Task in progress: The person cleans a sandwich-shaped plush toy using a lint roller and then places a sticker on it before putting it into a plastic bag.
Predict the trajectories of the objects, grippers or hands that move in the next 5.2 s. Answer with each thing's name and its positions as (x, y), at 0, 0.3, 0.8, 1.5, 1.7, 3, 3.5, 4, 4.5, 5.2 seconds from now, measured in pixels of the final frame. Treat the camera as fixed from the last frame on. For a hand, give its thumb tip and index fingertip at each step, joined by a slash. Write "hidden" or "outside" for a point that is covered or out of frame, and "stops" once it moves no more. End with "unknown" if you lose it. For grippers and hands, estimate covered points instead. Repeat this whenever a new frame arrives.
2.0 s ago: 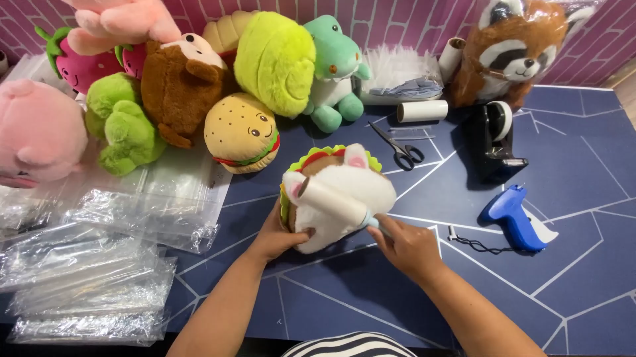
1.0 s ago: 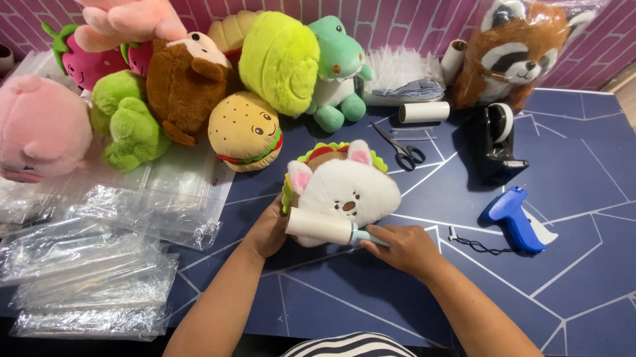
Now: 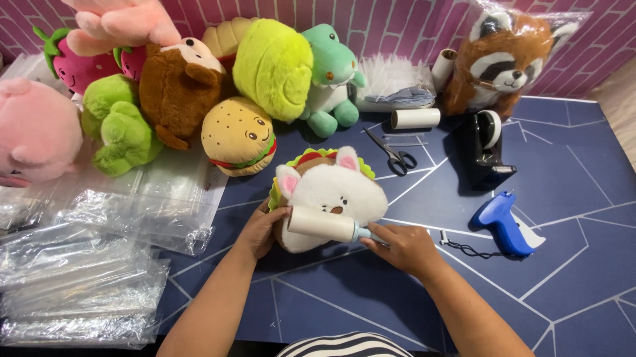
white sandwich-shaped plush toy: (328, 198) (329, 197) (327, 195) (312, 184) (313, 184) (329, 193) (326, 190) (328, 189) (323, 188) (326, 192)
lint roller with light blue handle: (329, 225) (318, 253) (327, 230) (372, 177) (341, 199) (360, 186) (326, 224) (329, 222) (351, 190) (352, 191)
left hand: (292, 210)/(288, 192) (292, 209)/(287, 193) (292, 203)/(288, 188) (301, 212)/(281, 186) (300, 213)/(280, 184) (311, 232)/(288, 186) (284, 192)/(285, 180) (296, 200)/(288, 183) (311, 209)/(281, 182) (310, 229)/(281, 187)
right hand: (364, 242)/(369, 228) (353, 257)/(359, 245) (359, 243)/(363, 231) (388, 212)/(395, 223) (367, 227)/(377, 237) (375, 221)/(381, 222) (353, 241)/(365, 237) (357, 241)/(367, 236) (374, 223)/(380, 229) (372, 222)/(383, 230)

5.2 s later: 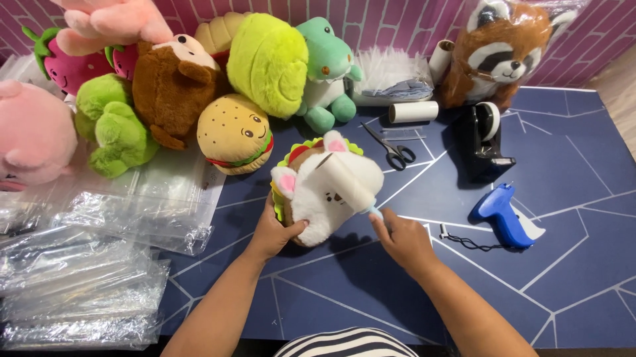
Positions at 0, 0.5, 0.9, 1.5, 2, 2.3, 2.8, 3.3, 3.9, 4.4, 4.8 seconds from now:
white sandwich-shaped plush toy: (325, 188) (329, 193) (329, 192) (328, 190) (327, 189) (324, 188) (326, 189) (322, 195) (320, 193) (316, 190) (311, 187)
lint roller with light blue handle: (351, 186) (347, 194) (323, 221) (310, 238) (318, 236) (331, 212) (319, 229) (349, 196) (350, 191) (346, 188) (373, 173)
left hand: (310, 226)/(280, 184) (301, 235)/(286, 189) (302, 232)/(286, 185) (285, 199)/(284, 182) (280, 188)/(287, 182) (277, 186)/(283, 182) (279, 187)/(287, 183) (279, 203)/(284, 193) (271, 205)/(275, 195) (265, 191)/(274, 187) (263, 187)/(272, 185)
right hand: (371, 218)/(383, 225) (371, 223)/(381, 223) (353, 242)/(364, 237) (341, 254)/(352, 247) (349, 249)/(361, 242) (361, 235)/(371, 231) (349, 244)/(359, 237) (372, 227)/(382, 225) (371, 226)/(382, 221) (364, 221)/(372, 225) (383, 204)/(381, 221)

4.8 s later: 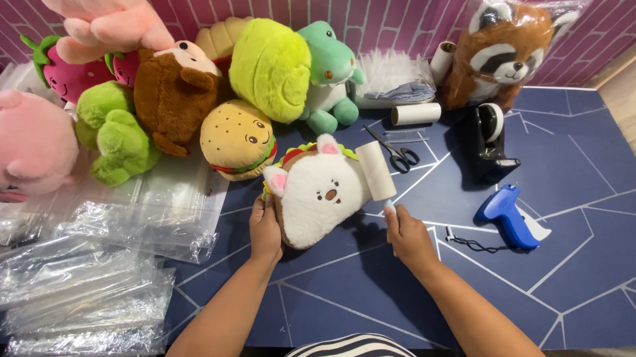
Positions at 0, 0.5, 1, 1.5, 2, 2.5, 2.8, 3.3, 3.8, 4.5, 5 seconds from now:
white sandwich-shaped plush toy: (316, 192) (309, 185) (315, 188) (317, 177) (322, 181) (329, 185) (331, 186) (331, 188) (330, 195) (327, 193) (335, 198)
lint roller with light blue handle: (378, 177) (368, 179) (340, 201) (321, 231) (331, 219) (337, 210) (332, 221) (333, 219) (394, 163) (376, 175) (363, 189)
left hand: (268, 193)/(277, 191) (264, 191)/(272, 190) (267, 192)/(275, 191) (286, 197)/(274, 178) (288, 204)/(286, 186) (290, 206)/(287, 188) (295, 202)/(290, 182) (293, 203)/(291, 182) (278, 202)/(289, 188) (313, 219)/(273, 177) (314, 234)/(292, 193)
right hand: (389, 208)/(387, 225) (381, 214)/(388, 222) (361, 235)/(371, 232) (347, 252)/(354, 241) (352, 244)/(359, 234) (358, 238)/(365, 230) (354, 244)/(363, 236) (356, 245)/(362, 235) (405, 192)/(398, 209) (390, 209)/(395, 212) (377, 224)/(386, 221)

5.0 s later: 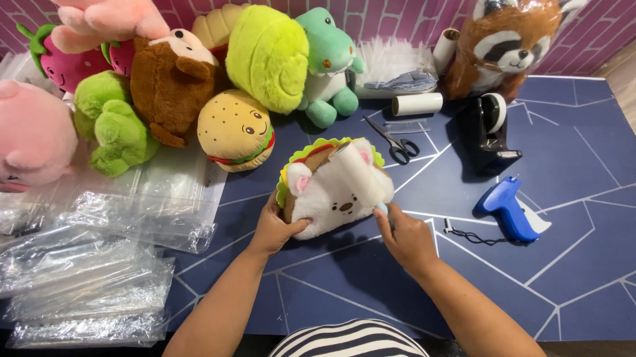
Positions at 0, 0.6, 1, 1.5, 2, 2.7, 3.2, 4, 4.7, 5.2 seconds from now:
white sandwich-shaped plush toy: (333, 189) (331, 185) (323, 179) (323, 179) (328, 176) (326, 176) (330, 182) (336, 184) stops
lint roller with light blue handle: (361, 180) (339, 198) (375, 165) (369, 170) (315, 218) (322, 209) (339, 197) (331, 208) (371, 171) (352, 185)
left hand: (311, 225)/(290, 185) (310, 214)/(290, 180) (301, 205)/(261, 167) (303, 210)/(292, 173) (294, 209)/(287, 172) (292, 219)/(286, 173) (295, 225)/(294, 178) (299, 231)/(301, 183) (299, 229)/(296, 176) (300, 227)/(293, 173)
right hand: (374, 216)/(383, 213) (361, 230)/(369, 224) (388, 201)/(394, 210) (384, 205)/(393, 210) (344, 245)/(356, 243) (348, 241)/(360, 240) (361, 231)/(373, 229) (358, 234)/(367, 229) (385, 208)/(391, 208) (371, 217)/(381, 215)

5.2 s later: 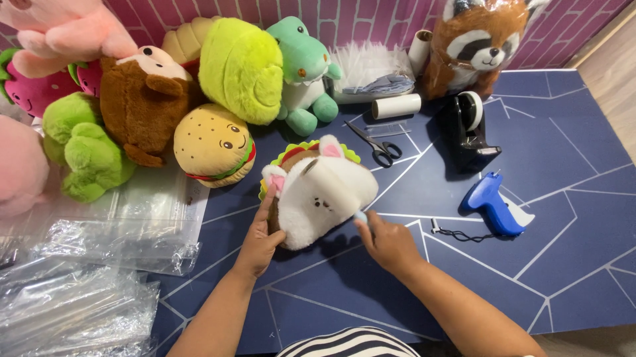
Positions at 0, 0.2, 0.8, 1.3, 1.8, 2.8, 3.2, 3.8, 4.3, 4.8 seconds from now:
lint roller with light blue handle: (336, 191) (346, 182) (344, 209) (332, 224) (327, 218) (352, 172) (362, 165) (342, 184) (319, 217) (357, 168)
left hand: (285, 239)/(274, 184) (286, 241)/(275, 185) (287, 242)/(278, 187) (288, 242)/(279, 188) (287, 241)/(276, 187) (286, 242)/(274, 184) (286, 239)/(271, 183) (281, 233)/(266, 183) (277, 212)/(268, 185) (306, 227)/(269, 183)
right hand: (357, 223)/(367, 219) (362, 220)/(371, 218) (376, 215)/(390, 219) (364, 217)/(381, 227) (361, 216)/(372, 227) (387, 194)/(387, 218) (396, 189)/(395, 212) (380, 204)/(385, 219) (358, 222)/(364, 228) (394, 191)/(394, 199)

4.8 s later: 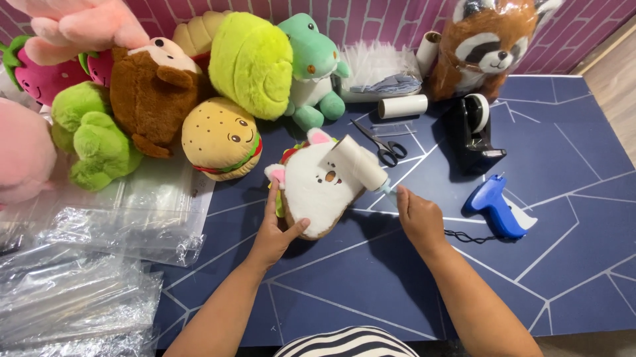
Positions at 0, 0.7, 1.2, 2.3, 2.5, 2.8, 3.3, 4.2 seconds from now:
white sandwich-shaped plush toy: (318, 184) (332, 213) (331, 212) (324, 207) (328, 214) (329, 218) (336, 248) (337, 293)
lint roller with light blue handle: (363, 167) (369, 178) (356, 186) (317, 227) (354, 184) (362, 223) (419, 251) (396, 274)
left hand: (311, 223)/(275, 177) (274, 212)/(262, 179) (287, 199)/(286, 198) (270, 212)/(273, 221) (277, 217)/(278, 226) (276, 205)/(280, 216) (292, 213)/(289, 224) (320, 242)/(317, 248)
right hand: (399, 190)/(398, 199) (407, 189)/(411, 213) (395, 197)/(404, 214) (361, 229)/(372, 240) (394, 206)/(399, 229) (408, 240)/(414, 259) (459, 274)/(450, 298) (444, 282)/(434, 279)

